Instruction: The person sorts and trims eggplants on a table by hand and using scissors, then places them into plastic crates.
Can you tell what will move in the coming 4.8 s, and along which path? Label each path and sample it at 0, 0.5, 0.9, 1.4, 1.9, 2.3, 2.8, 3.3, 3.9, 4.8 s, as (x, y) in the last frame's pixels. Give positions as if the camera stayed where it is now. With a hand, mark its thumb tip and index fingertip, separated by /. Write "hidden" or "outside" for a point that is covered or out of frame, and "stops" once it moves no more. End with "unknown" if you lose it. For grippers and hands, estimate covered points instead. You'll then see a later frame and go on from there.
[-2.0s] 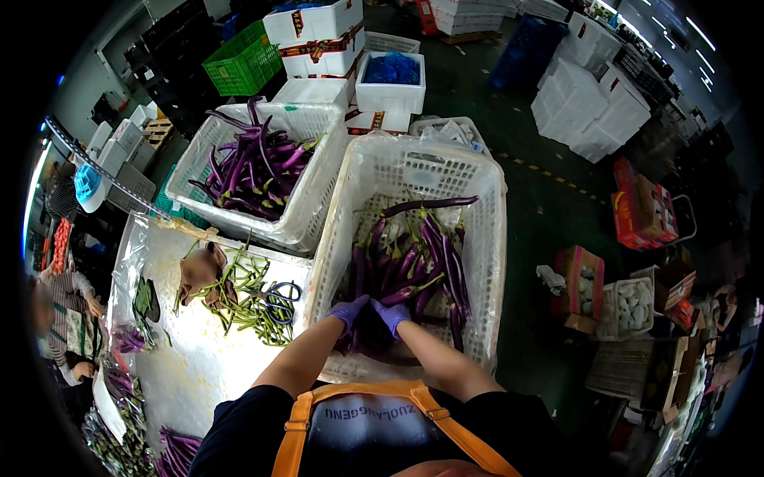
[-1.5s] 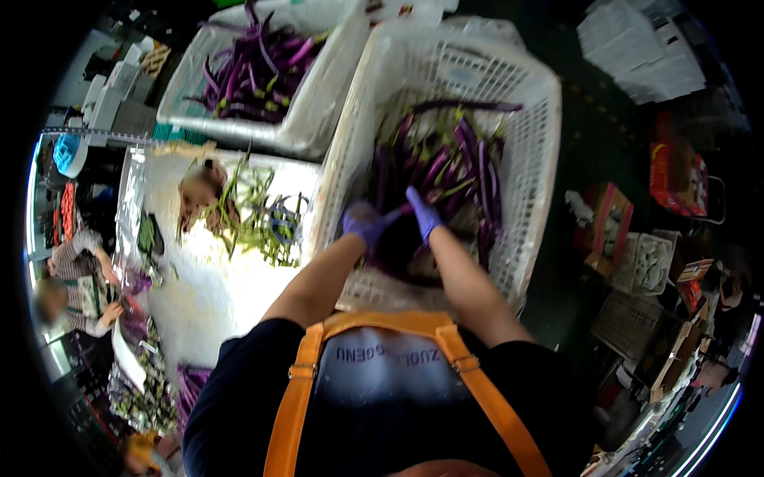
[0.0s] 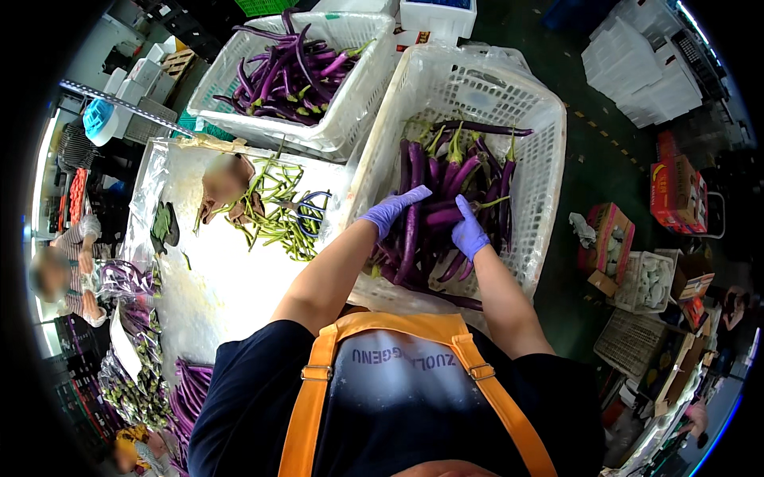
bunch of long purple eggplants: (432, 203) (447, 185) (443, 155) (195, 308) (236, 355) (242, 346) (231, 349) (231, 352) (237, 349) (229, 349)
blue-handled scissors: (303, 211) (303, 211) (303, 211) (303, 211) (303, 211) (303, 211) (303, 211) (313, 200) (279, 330) (274, 341)
left hand: (427, 191)/(414, 200) (463, 197)/(425, 170) (456, 142)/(445, 113) (152, 356)/(170, 293) (222, 358)/(213, 339) (222, 348)/(204, 338) (279, 364)/(258, 353) (269, 359)/(251, 352) (249, 343)/(233, 338) (261, 344)/(246, 335)
right hand: (460, 199)/(449, 199) (492, 185)/(465, 180) (534, 120)/(486, 107) (217, 282)/(217, 264) (229, 350)/(244, 340) (280, 353)/(273, 329) (278, 281)/(278, 268) (323, 202)/(316, 181) (282, 316)/(291, 314) (269, 333)/(281, 329)

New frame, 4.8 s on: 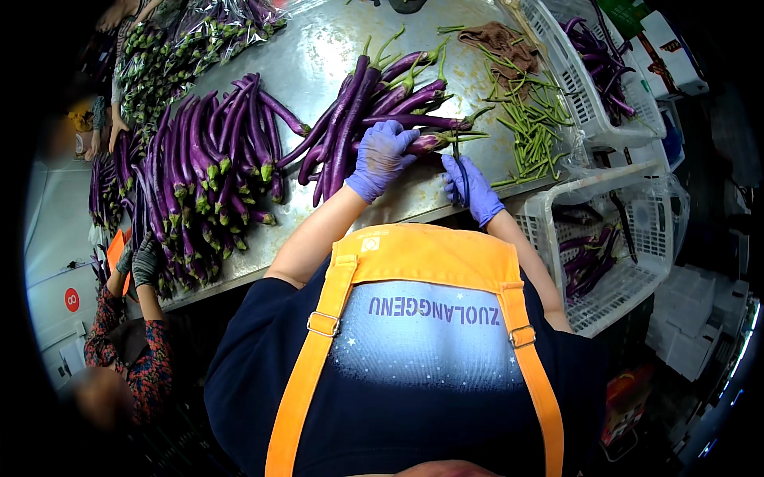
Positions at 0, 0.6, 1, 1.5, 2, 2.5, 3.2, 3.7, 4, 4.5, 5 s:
bunch of long purple eggplants: (376, 119) (378, 124) (383, 124) (388, 122) (394, 122) (398, 129) (383, 136) (380, 136) (380, 137) (383, 132) (385, 147)
blue-handled scissors: (461, 171) (465, 172) (487, 167) (502, 155) (517, 167) (518, 159) (501, 160) (490, 171) (481, 172) (477, 156) (502, 165)
left hand: (411, 155)/(415, 133) (376, 114)/(352, 87) (364, 130)/(356, 91) (400, 174)/(407, 125) (406, 182)/(415, 134) (388, 195)/(409, 160) (383, 207)/(399, 168) (363, 160)/(355, 142) (391, 148)/(389, 123) (429, 156)/(432, 131) (401, 126)/(394, 115)
right hand: (444, 159)/(445, 167) (452, 169)/(456, 178) (465, 166)/(478, 157) (476, 155)/(491, 146) (493, 160)/(506, 154) (498, 149)/(497, 160) (485, 156)/(490, 167) (472, 169)/(479, 173) (462, 173)/(463, 166) (460, 154)/(454, 164) (484, 155)/(487, 171)

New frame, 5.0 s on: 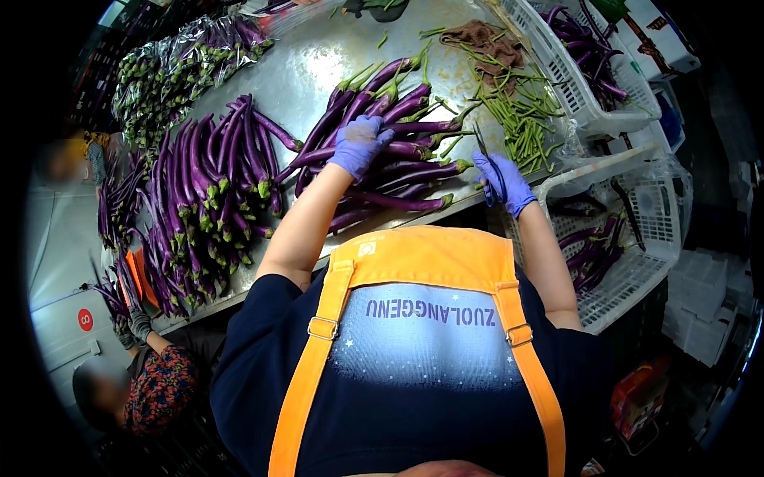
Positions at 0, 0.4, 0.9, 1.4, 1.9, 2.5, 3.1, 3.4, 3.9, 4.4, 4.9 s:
blue-handled scissors: (489, 162) (495, 154) (499, 145) (490, 160) (482, 157) (486, 152) (464, 150) (457, 145) (479, 146) (461, 138) (474, 143)
left hand: (390, 134)/(383, 123) (379, 139)/(377, 127) (374, 154)/(365, 139) (400, 150)/(396, 141) (414, 149)/(408, 142) (411, 143)/(393, 142) (425, 158)/(407, 149) (424, 159)/(412, 148) (395, 122)/(384, 108) (419, 140)/(419, 125) (367, 127)/(352, 120)
right hand: (474, 154)/(479, 170) (477, 154)/(487, 161) (480, 146)/(492, 157) (474, 157)/(483, 173) (469, 160)/(484, 169) (467, 152)/(479, 164) (451, 150)/(463, 170) (444, 148)/(464, 167) (462, 151)/(477, 154) (445, 144)/(460, 143) (459, 150)/(472, 154)

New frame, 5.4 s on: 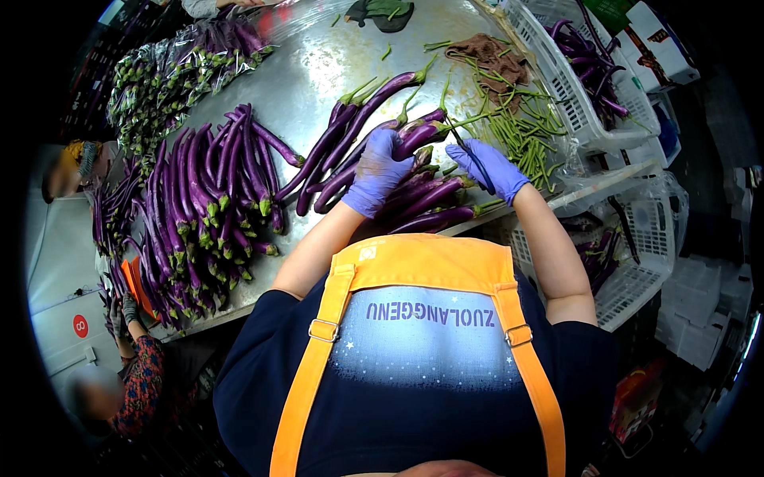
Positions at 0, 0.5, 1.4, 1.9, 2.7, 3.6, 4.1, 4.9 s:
bunch of long purple eggplants: (388, 167) (387, 170) (390, 171) (389, 170) (400, 175) (390, 178) (400, 176) (394, 176)
blue-handled scissors: (468, 153) (479, 162) (468, 144) (488, 145) (484, 137) (466, 134) (466, 125) (447, 123)
left hand: (413, 155)/(398, 139) (375, 148)/(364, 140) (406, 153)/(392, 136) (398, 132)/(389, 126) (406, 158)/(403, 144) (359, 132)/(347, 139) (404, 147)/(390, 153) (372, 147)/(368, 135)
right hand: (453, 153)/(459, 162) (459, 164)/(478, 169) (450, 149)/(464, 138) (470, 146)/(485, 148) (470, 143)/(485, 141) (452, 148)/(469, 139) (449, 133)/(466, 127) (433, 137)/(451, 123)

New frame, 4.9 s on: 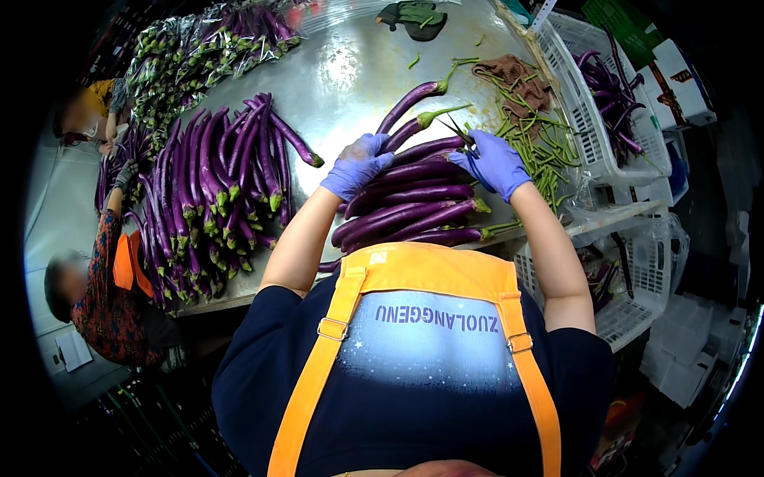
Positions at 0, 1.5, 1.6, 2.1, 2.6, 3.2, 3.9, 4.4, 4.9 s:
bunch of long purple eggplants: (408, 188) (415, 185) (415, 186) (399, 195) (396, 208) (394, 208) (394, 194) (397, 178) (415, 196)
blue-handled scissors: (467, 143) (502, 150) (502, 151) (515, 174) hidden hidden hidden hidden (512, 193)
left hand: (390, 157)/(387, 143) (387, 151)/(387, 143) (387, 152)/(389, 141) (309, 152)/(307, 149) (336, 260)/(362, 282) (391, 241)/(392, 237) (388, 211)/(386, 192) (426, 200)/(404, 153) (411, 211)/(409, 163)
right hand: (452, 155)/(471, 143) (484, 149)/(494, 151) (485, 150)/(496, 153) (515, 167)/(523, 155) (442, 181)/(437, 146) (411, 179)/(407, 150) (419, 210)/(399, 176) (428, 224)/(393, 144) (421, 230)/(398, 178)

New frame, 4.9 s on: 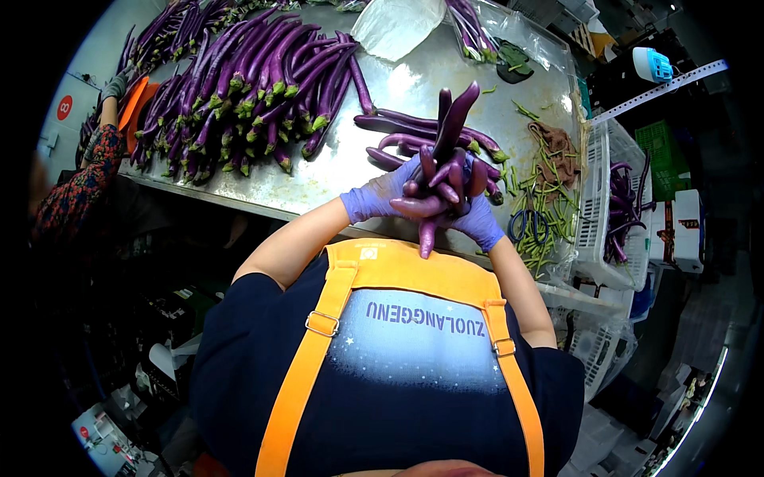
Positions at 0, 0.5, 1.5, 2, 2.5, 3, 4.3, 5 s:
bunch of long purple eggplants: (444, 185) (434, 172) (214, 63) (211, 60) (234, 64) stops
small bunch of purple eggplants: (412, 137) (412, 137) (412, 137) (412, 137) (423, 148) (423, 202) (273, 99) (208, 59)
left hand: (439, 193)/(457, 155) (434, 175)/(448, 166) (228, 44)/(209, 34) (196, 34)/(208, 36) (289, 140)/(296, 138) (408, 193)/(403, 179) (316, 114)/(313, 78) (217, 58)/(191, 37)
right hand: (428, 218)/(441, 162) (429, 216)/(443, 148) (224, 45)/(254, 7) (262, 13)/(270, 8) (434, 131)/(445, 116) (413, 191)/(419, 175) (289, 149)/(299, 143) (242, 51)/(251, 45)

